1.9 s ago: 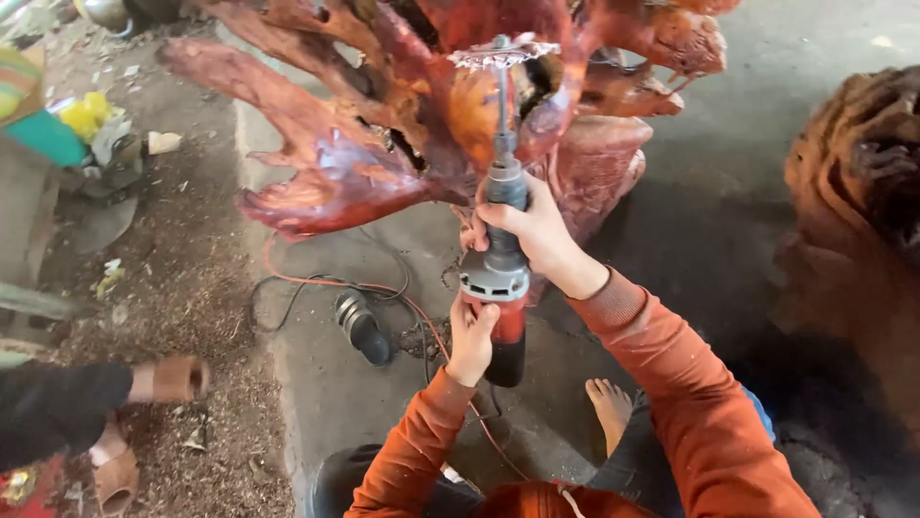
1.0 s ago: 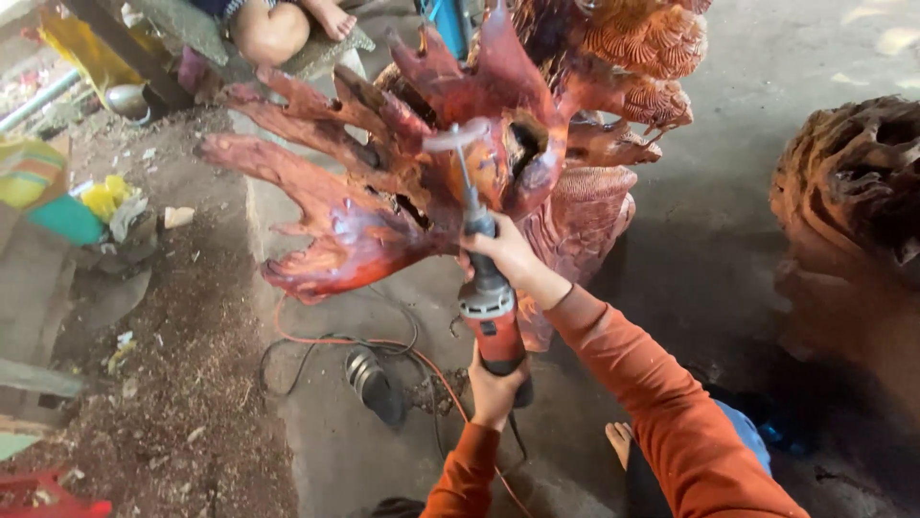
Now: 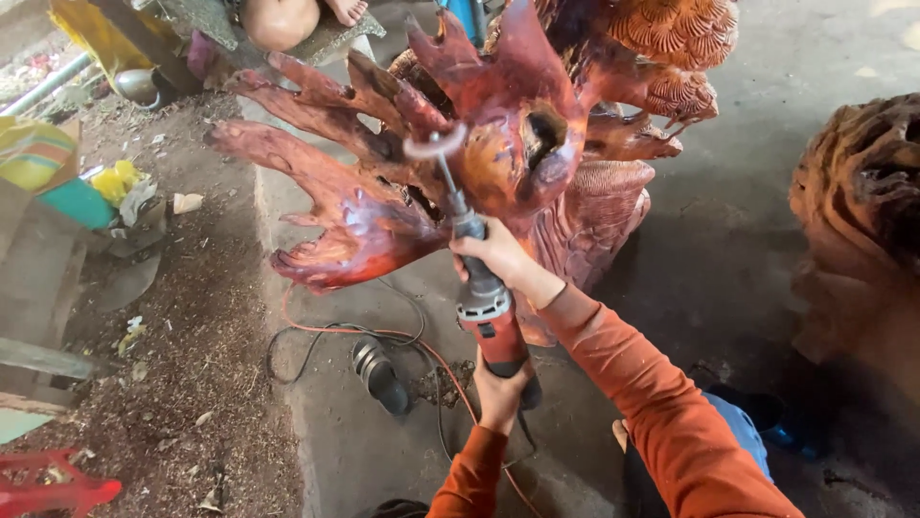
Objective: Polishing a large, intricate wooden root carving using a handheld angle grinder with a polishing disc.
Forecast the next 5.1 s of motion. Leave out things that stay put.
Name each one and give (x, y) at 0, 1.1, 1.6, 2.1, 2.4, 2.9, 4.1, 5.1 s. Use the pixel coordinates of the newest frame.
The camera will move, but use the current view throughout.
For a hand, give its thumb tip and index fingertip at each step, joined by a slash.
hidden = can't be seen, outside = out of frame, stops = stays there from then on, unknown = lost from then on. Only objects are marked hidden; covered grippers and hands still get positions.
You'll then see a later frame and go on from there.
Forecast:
red and grey grinder with polishing disc: (483, 292) (501, 284) (494, 294) (485, 245) (494, 259) (493, 254) (493, 255) (492, 306)
left hand: (528, 364)/(505, 339) (534, 372)/(504, 342) (537, 374)/(508, 351) (541, 340)/(512, 317) (541, 333)/(505, 306) (517, 339)/(481, 305) (505, 345)/(471, 319) (501, 392)/(474, 362)
right hand: (456, 245)/(458, 240) (490, 232)/(489, 236) (476, 245)/(478, 241) (459, 209)/(466, 207) (464, 201)/(472, 202) (488, 187)/(491, 195) (502, 185)/(501, 195) (510, 237)/(507, 240)

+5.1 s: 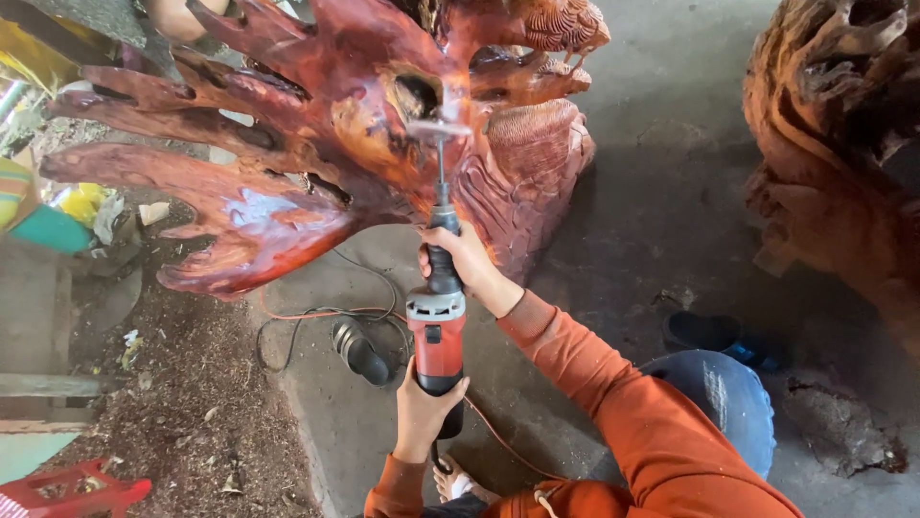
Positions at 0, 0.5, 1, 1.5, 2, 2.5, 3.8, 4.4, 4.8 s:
red and grey grinder with polishing disc: (437, 294) (441, 300) (441, 307) (447, 276) (450, 255) (443, 296) (455, 313) (449, 280) (465, 278)
left hand: (465, 377)/(437, 349) (447, 402)/(419, 374) (447, 401)/(423, 374) (469, 363)/(438, 345) (460, 356)/(437, 334) (452, 390)/(429, 369) (505, 372)/(477, 352) (506, 345)/(475, 323) (512, 347)/(482, 325)
right hand: (437, 221)/(436, 224) (452, 241)/(448, 246) (449, 245)/(446, 249) (443, 206)/(446, 215) (459, 192)/(454, 195) (452, 235)/(449, 238) (424, 272)/(431, 273) (411, 239)/(416, 242) (434, 227)/(442, 236)

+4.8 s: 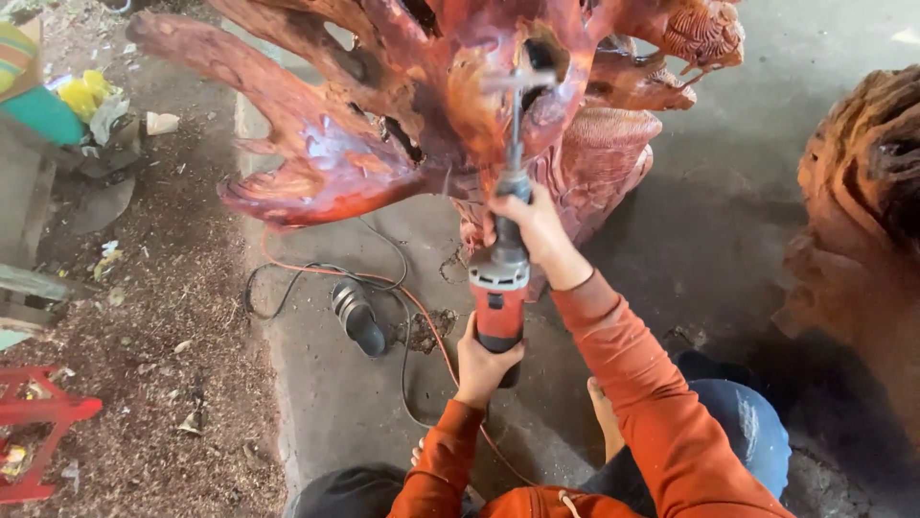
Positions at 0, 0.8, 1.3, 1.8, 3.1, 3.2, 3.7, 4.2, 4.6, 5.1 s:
red and grey grinder with polishing disc: (500, 262) (502, 290) (483, 282) (486, 282) (467, 256) (465, 264) (466, 246) (480, 235) (497, 229) (504, 217)
left hand: (524, 343)/(498, 314) (537, 361)/(515, 342) (526, 355)/(504, 337) (521, 358)/(503, 336) (520, 332)/(495, 311) (526, 335)/(501, 318) (523, 316)/(498, 300) (538, 311)/(505, 281) (547, 315)/(517, 285) (552, 305)/(519, 270)
right hand: (491, 200)/(494, 212) (480, 240)/(488, 246) (451, 232)/(459, 232) (469, 234)/(460, 207) (432, 202)/(443, 211) (427, 214)/(437, 225) (422, 182)/(431, 185) (437, 173)/(443, 182) (465, 166)/(472, 178) (469, 137)/(477, 154)

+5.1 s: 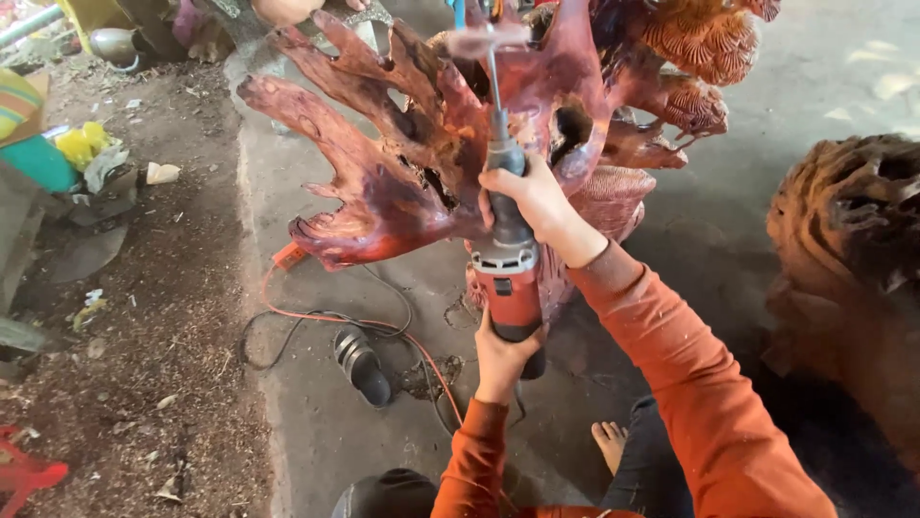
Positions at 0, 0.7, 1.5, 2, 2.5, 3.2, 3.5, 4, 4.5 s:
red and grey grinder with polishing disc: (506, 248) (521, 261) (513, 256) (498, 256) (485, 258) (426, 344) (398, 367) (413, 366) (382, 377)
left hand: (547, 331)/(516, 299) (552, 341)/(523, 311) (538, 343)/(510, 314) (517, 343)/(490, 318) (499, 344)/(473, 319) (461, 435)/(430, 408) (442, 450)/(411, 427) (452, 449)/(419, 423) (448, 426)/(418, 412)
right hand: (482, 176)/(488, 190) (506, 196)/(510, 207) (504, 193)/(507, 204) (495, 191)/(497, 203) (488, 190)/(489, 201) (417, 288)/(415, 294) (378, 311)/(378, 311) (397, 313)/(399, 314) (344, 339)/(334, 325)

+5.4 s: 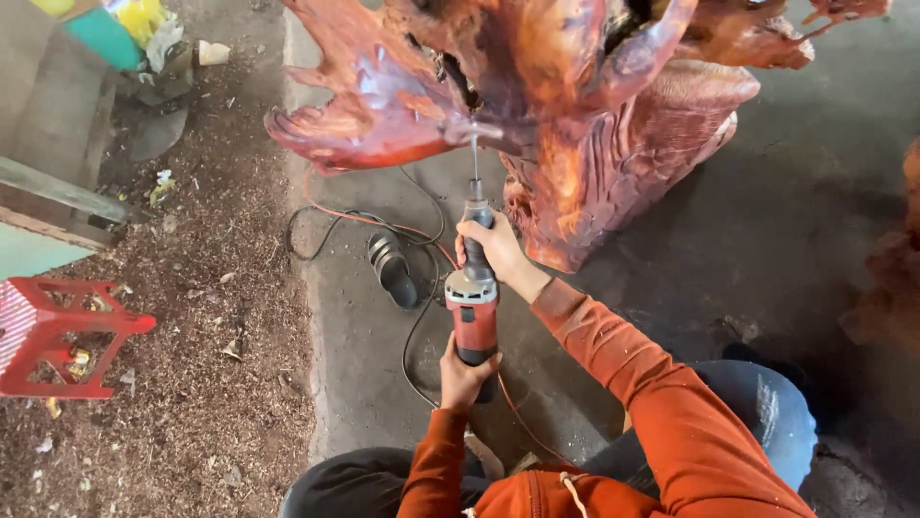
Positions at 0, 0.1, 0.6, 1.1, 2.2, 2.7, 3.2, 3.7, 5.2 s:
red and grey grinder with polishing disc: (471, 282) (475, 284) (445, 276) (390, 296) (383, 235) (388, 240) (378, 213) (402, 231) (463, 207)
left hand: (503, 357)/(479, 337) (510, 355)/(486, 338) (489, 353)/(458, 331) (435, 381)/(408, 354) (422, 334)/(391, 304) (438, 336)/(409, 308) (441, 309)/(413, 284) (447, 329)/(416, 303) (504, 302)/(479, 273)
right hand: (460, 224)/(463, 230) (457, 230)/(463, 234) (424, 214)/(429, 221) (364, 240)/(366, 240) (363, 156)/(363, 160) (358, 163)/(348, 160) (333, 134)/(320, 124) (373, 152)/(369, 155) (436, 137)/(441, 137)

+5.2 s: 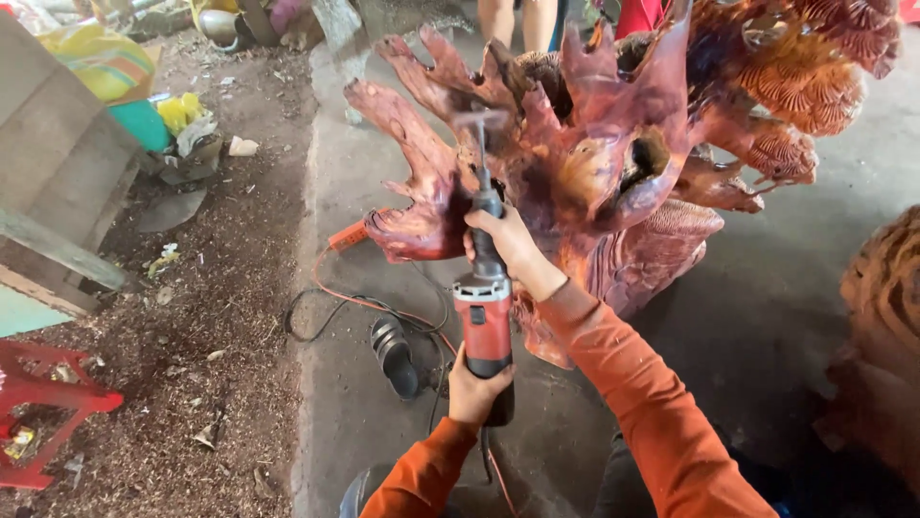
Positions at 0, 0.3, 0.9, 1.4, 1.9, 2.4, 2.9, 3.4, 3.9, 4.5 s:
red and grey grinder with polishing disc: (483, 279) (491, 284) (500, 281) (500, 277) (499, 275) (502, 274) (503, 272) (524, 268) (508, 282) (505, 277)
left hand: (510, 371)/(486, 342) (517, 376)/(496, 345) (527, 372)/(505, 339) (530, 368)/(504, 337) (535, 364)/(510, 341) (541, 362)/(515, 338) (540, 361)/(512, 337) (544, 361)/(517, 329) (546, 368)/(518, 345) (549, 362)/(519, 338)
right hand: (472, 218)/(475, 219) (480, 224)/(483, 221) (490, 220)/(492, 219) (488, 217)/(492, 214) (486, 215)/(493, 224) (487, 215)/(493, 221) (488, 213)/(492, 221) (520, 205)/(519, 198) (497, 219)/(501, 225) (490, 214)/(497, 225)

